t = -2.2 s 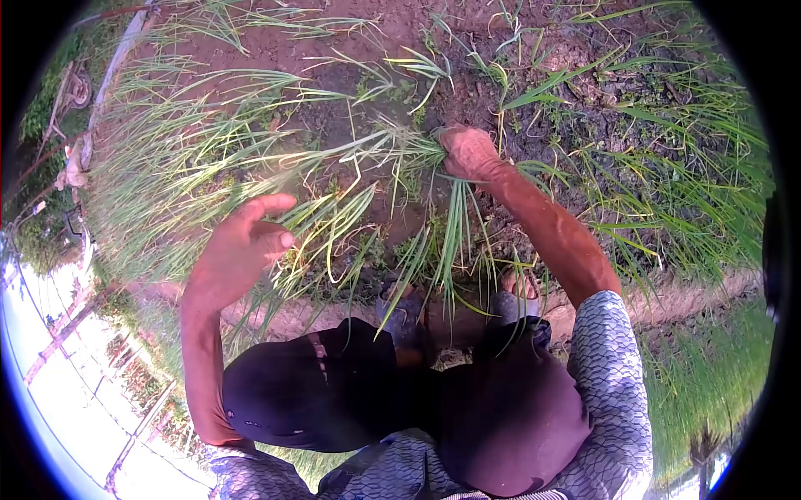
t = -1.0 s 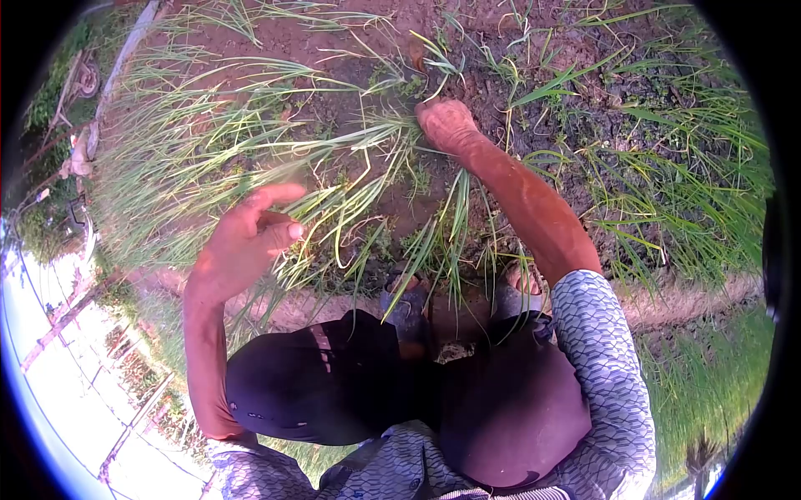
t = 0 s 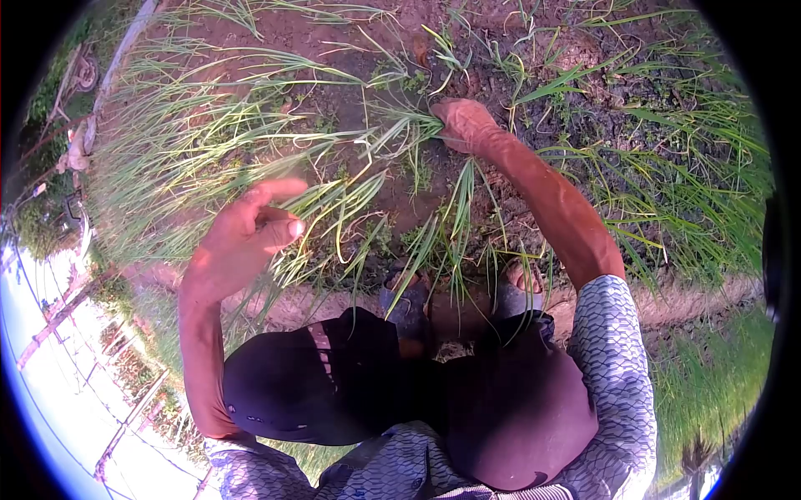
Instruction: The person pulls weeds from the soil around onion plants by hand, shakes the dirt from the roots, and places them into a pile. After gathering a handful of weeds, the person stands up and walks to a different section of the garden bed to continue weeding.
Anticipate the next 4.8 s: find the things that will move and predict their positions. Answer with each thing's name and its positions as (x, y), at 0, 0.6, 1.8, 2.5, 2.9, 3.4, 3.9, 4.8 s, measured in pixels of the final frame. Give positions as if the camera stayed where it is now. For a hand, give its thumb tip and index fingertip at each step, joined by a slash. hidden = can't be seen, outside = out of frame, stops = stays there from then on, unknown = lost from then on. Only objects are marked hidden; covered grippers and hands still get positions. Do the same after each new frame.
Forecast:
bunch of long grassy weeds: (425, 125) (441, 114) (419, 112) (513, 57) (475, 92) (500, 53) (531, 26) (443, 30)
left hand: (305, 224)/(299, 193) (301, 225)/(299, 193) (280, 246)/(282, 212) (291, 248)/(296, 209) (288, 246)/(292, 208) (291, 245)/(294, 208) (296, 243)/(299, 208) (283, 274)/(281, 234)
right hand: (443, 121)/(442, 111) (468, 113)/(461, 98) (439, 113)/(436, 97) (508, 74)/(515, 74) (496, 92)/(492, 78) (513, 58)/(518, 47) (510, 43)/(510, 41) (456, 40)/(464, 30)

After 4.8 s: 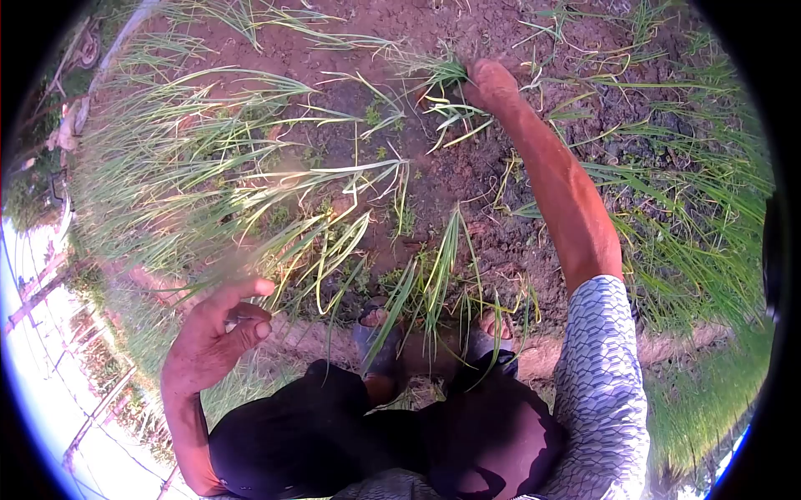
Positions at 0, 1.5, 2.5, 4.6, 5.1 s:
bunch of long grassy weeds: (448, 72) (424, 62) (356, 118) hidden hidden
left hand: (271, 331)/(269, 288) (254, 365)/(251, 322) (255, 376)/(249, 330) (253, 345)/(261, 288) (293, 277)/(301, 223)
right hand: (459, 85)/(469, 74) (420, 81)/(418, 71) (375, 122)/(364, 108) outside (632, 199)/(618, 193)

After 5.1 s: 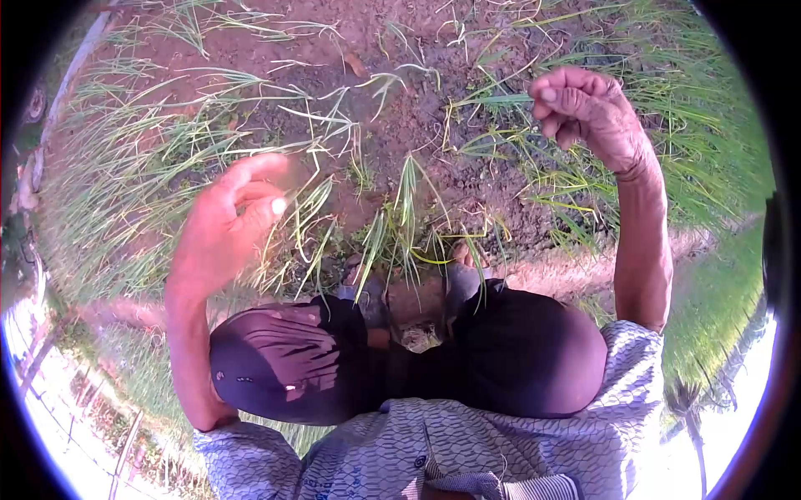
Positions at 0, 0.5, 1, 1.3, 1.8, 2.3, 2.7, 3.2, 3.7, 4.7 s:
small clump of muddy weeds: hidden hidden hidden hidden hidden hidden (510, 112) (506, 108) (501, 99) (492, 81)
left hand: (279, 206)/(279, 163) (354, 257)/(329, 194) (364, 235)/(357, 187) (357, 237)/(353, 190) (360, 231)/(345, 185) (359, 234)/(350, 194) (358, 238)/(344, 198) (354, 245)/(342, 203) (339, 249)/(333, 206) (338, 258)/(314, 214)
right hand: (544, 87)/(533, 89) (502, 159)/(499, 158) (496, 135)/(496, 127) (527, 111)/(524, 116) (514, 121)/(516, 121) (523, 120)/(529, 110) (510, 118)/(514, 110) (500, 102)/(501, 101) (495, 83)/(499, 84) (492, 81)/(490, 76)

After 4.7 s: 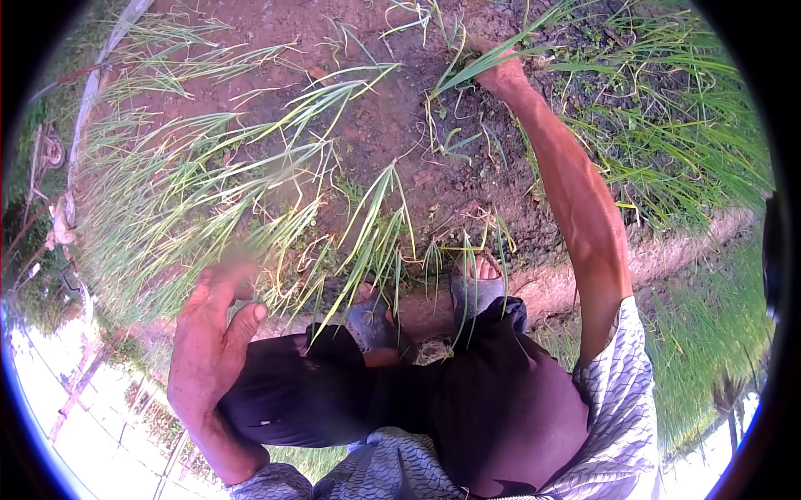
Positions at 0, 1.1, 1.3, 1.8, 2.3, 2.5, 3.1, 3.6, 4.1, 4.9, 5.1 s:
small clump of muddy weeds: (473, 60) (469, 73) (448, 70) (460, 77) (467, 72) (450, 66) (584, 101) (442, 100) (427, 100) (422, 112) (458, 86)
left hand: (267, 312)/(245, 269) (266, 325)/(241, 282) (268, 324)/(242, 280) (267, 327)/(243, 282) (271, 334)/(244, 288) (269, 332)/(241, 287) (270, 325)/(256, 279) (274, 343)/(257, 297) (279, 337)/(265, 293) (275, 336)/(262, 293) (277, 343)/(262, 300)
right hand: (472, 60)/(470, 55) (466, 70)/(467, 60) (453, 72)/(459, 65) (467, 76)/(468, 64) (456, 62)/(462, 64) (449, 64)/(454, 62) (565, 83)/(544, 70) (448, 108)/(441, 92) (435, 107)/(428, 97) (428, 119)/(427, 111) (445, 99)/(439, 93)

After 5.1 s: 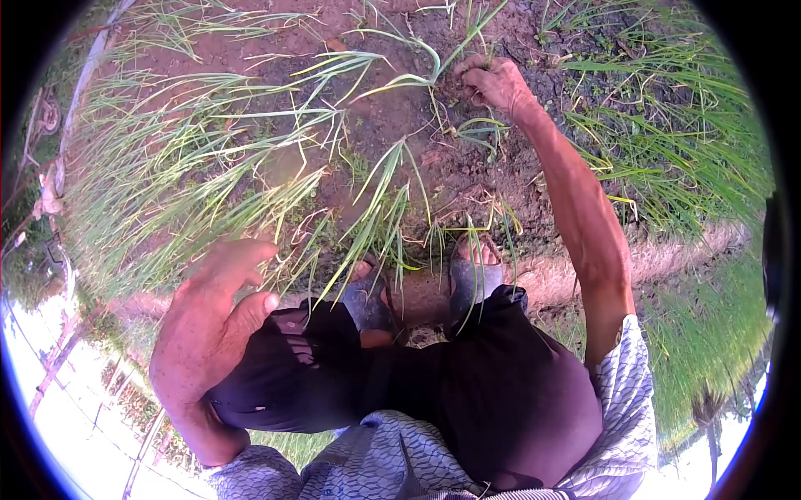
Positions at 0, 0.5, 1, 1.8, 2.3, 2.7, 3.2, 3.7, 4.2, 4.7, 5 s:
small clump of muddy weeds: (478, 70) (450, 94) (552, 52) (442, 64) (457, 47) hidden hidden hidden (522, 82) (505, 101) (493, 125)
left hand: (280, 299)/(267, 251) (279, 301)/(264, 252) (271, 303)/(257, 256) (266, 324)/(253, 273) (263, 331)/(248, 280) (262, 328)/(246, 277) (252, 338)/(233, 294) (248, 335)/(231, 287) (306, 290)/(295, 229) (283, 318)/(271, 264) (291, 320)/(280, 264)
right hand: (465, 80)/(458, 74) (458, 97)/(456, 87) (528, 52)/(528, 44) (448, 71)/(435, 65) (458, 50)/(457, 42) (452, 56)/(453, 49) (419, 26)/(412, 18) (407, 21)/(403, 16) (517, 88)/(519, 85) (509, 105)/(505, 98) (503, 134)/(503, 125)

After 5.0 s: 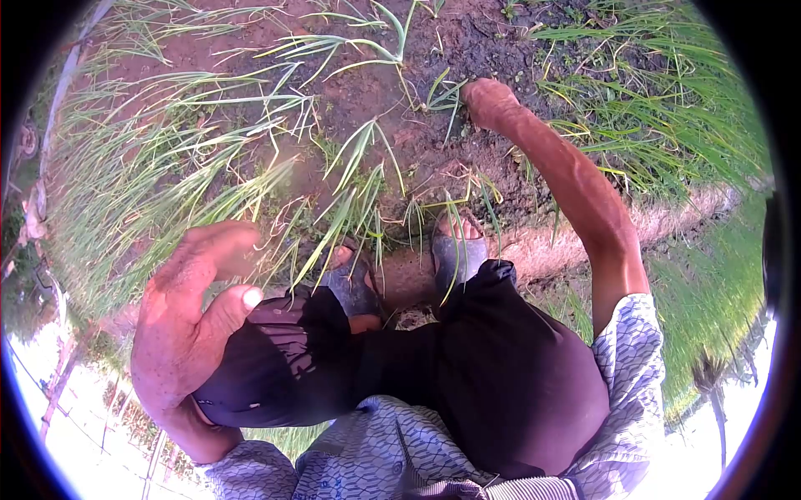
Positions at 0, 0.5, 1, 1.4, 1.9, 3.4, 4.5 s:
small clump of muddy weeds: (464, 99) (472, 119) (454, 115) (435, 132) (421, 173) (386, 181) (379, 175)
left hand: (262, 297)/(249, 240) (259, 300)/(247, 243) (260, 299)/(249, 243) (256, 297)/(246, 239) (254, 298)/(246, 241) (249, 308)/(234, 247) (238, 306)/(229, 249)
right hand: (475, 107)/(474, 98) (474, 124)/(480, 107) (448, 121)/(449, 108) (432, 144)/(426, 130) (425, 182)/(414, 169) (402, 184)/(386, 177) (391, 176)/(376, 168)

